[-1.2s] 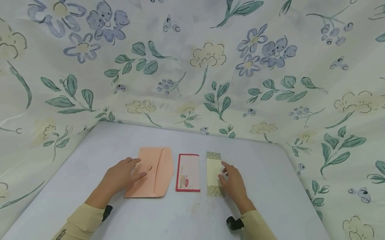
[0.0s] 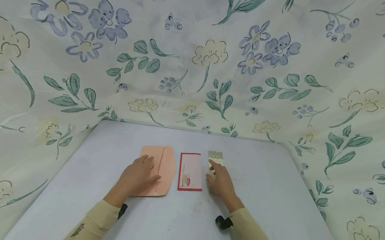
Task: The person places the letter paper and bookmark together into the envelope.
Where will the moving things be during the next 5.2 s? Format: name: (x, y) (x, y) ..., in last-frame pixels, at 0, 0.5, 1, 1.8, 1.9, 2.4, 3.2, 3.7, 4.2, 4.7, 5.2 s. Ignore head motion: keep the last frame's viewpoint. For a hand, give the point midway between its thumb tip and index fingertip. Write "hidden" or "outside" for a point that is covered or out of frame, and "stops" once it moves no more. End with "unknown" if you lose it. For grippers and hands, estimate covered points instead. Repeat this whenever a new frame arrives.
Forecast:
left hand: (147, 167) (149, 169) (150, 169) (154, 167) (154, 167) (158, 171) stops
right hand: (198, 166) (194, 166) (187, 168) (169, 168) (167, 169) (166, 171) (169, 169) (177, 164) (184, 164) stops

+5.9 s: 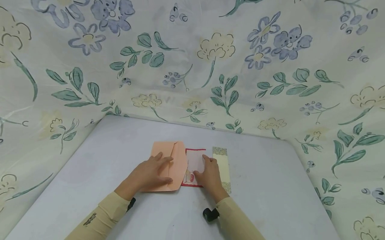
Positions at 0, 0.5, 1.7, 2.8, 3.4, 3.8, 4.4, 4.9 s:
red-bordered letter paper: (194, 167) (195, 168) (196, 167) (198, 166) stops
right hand: (189, 163) (188, 165) (192, 162) (195, 160) stops

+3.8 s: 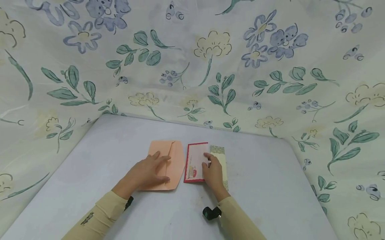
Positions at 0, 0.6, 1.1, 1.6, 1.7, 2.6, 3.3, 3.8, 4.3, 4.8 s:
red-bordered letter paper: (197, 163) (196, 162) (195, 161) (191, 160) (191, 160) (183, 164) (178, 165) (177, 165) (173, 164) (173, 165)
right hand: (194, 157) (194, 156) (192, 156) (189, 155) (189, 155) (181, 159) (172, 161) (174, 162) (169, 160) (166, 162)

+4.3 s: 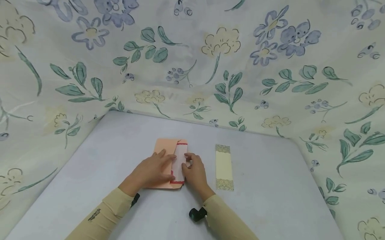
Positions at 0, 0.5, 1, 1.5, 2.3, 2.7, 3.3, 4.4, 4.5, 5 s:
right hand: (174, 158) (172, 160) (170, 158) (168, 158) (171, 157) (177, 157) (183, 157) (192, 157) (193, 157) (198, 157)

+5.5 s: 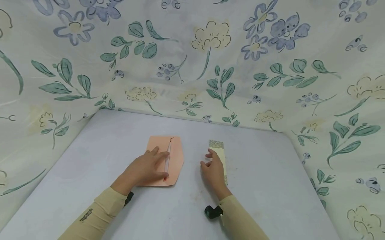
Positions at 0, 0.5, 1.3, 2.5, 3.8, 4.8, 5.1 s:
right hand: (195, 155) (199, 156) (205, 156) (208, 156) stops

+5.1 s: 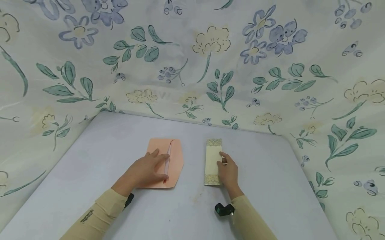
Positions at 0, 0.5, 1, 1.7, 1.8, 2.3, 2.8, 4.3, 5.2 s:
cream bookmark with patterned ends: (213, 161) (209, 160) (206, 161) (202, 162) (201, 162) (198, 161) (193, 161) (185, 161) (180, 162)
right hand: (210, 156) (204, 156) (202, 156) (198, 156) (197, 156) (194, 156) (189, 155) (182, 154) (177, 157)

